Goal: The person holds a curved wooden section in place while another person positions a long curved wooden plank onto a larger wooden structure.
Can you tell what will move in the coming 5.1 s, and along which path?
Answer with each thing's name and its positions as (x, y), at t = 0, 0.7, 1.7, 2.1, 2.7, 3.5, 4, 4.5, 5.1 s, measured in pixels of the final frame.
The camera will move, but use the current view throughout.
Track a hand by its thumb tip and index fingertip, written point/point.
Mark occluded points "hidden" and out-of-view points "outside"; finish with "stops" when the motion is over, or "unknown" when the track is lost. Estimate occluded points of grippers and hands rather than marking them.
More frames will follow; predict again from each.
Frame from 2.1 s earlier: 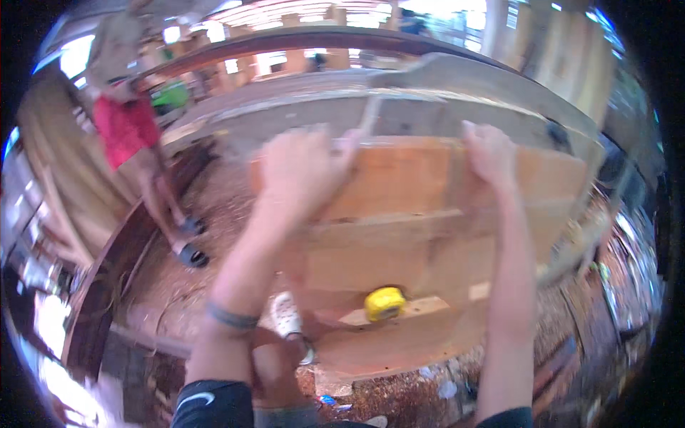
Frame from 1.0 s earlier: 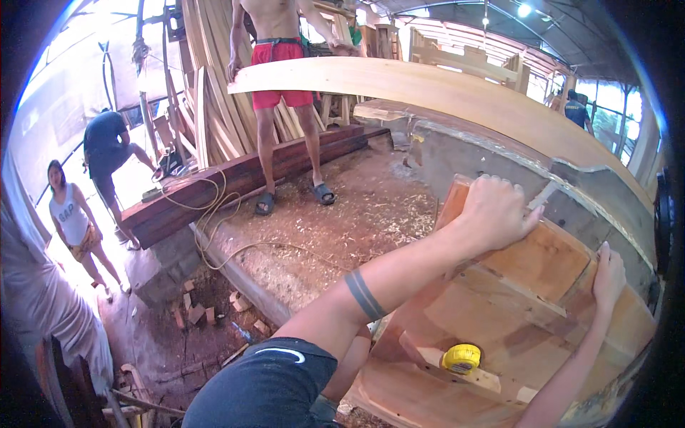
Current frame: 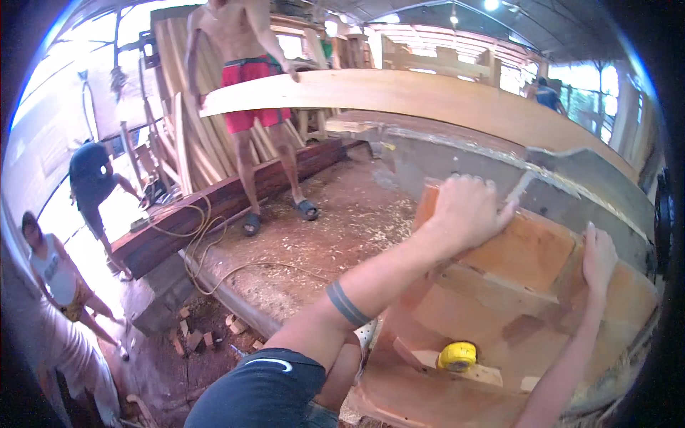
left hand: (510, 199)/(480, 197) (511, 194)/(480, 197) (514, 200)/(478, 208) (513, 200)/(476, 207) (513, 199)/(476, 207) (510, 194)/(477, 204) (502, 190)/(472, 196) stops
right hand: (591, 221)/(589, 234) (590, 219)/(587, 235) (580, 220)/(579, 238) (579, 221)/(580, 239) (579, 219)/(579, 237) (580, 219)/(579, 234) (576, 218)/(574, 237) stops

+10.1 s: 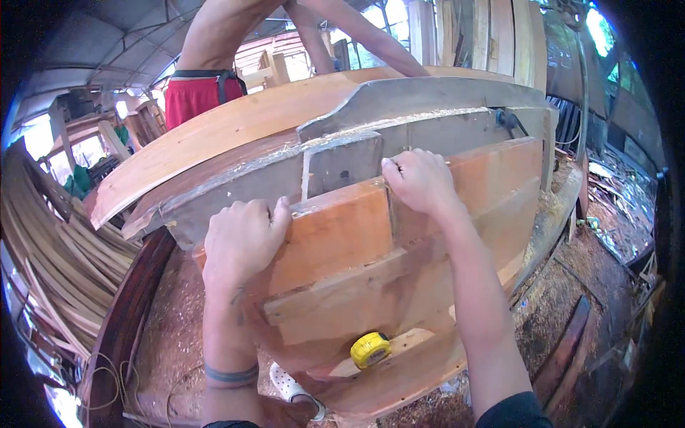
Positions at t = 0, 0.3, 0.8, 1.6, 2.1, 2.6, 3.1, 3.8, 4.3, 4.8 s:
left hand: (281, 199)/(262, 224) (280, 199)/(260, 226) (283, 201)/(264, 228) (294, 196)/(287, 204) (301, 194)/(295, 198) (297, 197)/(292, 201) (276, 201)/(255, 214) (254, 196)/(238, 208) (272, 196)/(253, 216) (279, 196)/(257, 220)
right hand: (389, 161)/(399, 176) (388, 160)/(399, 173) (389, 158)/(402, 171) (404, 140)/(408, 148) unknown

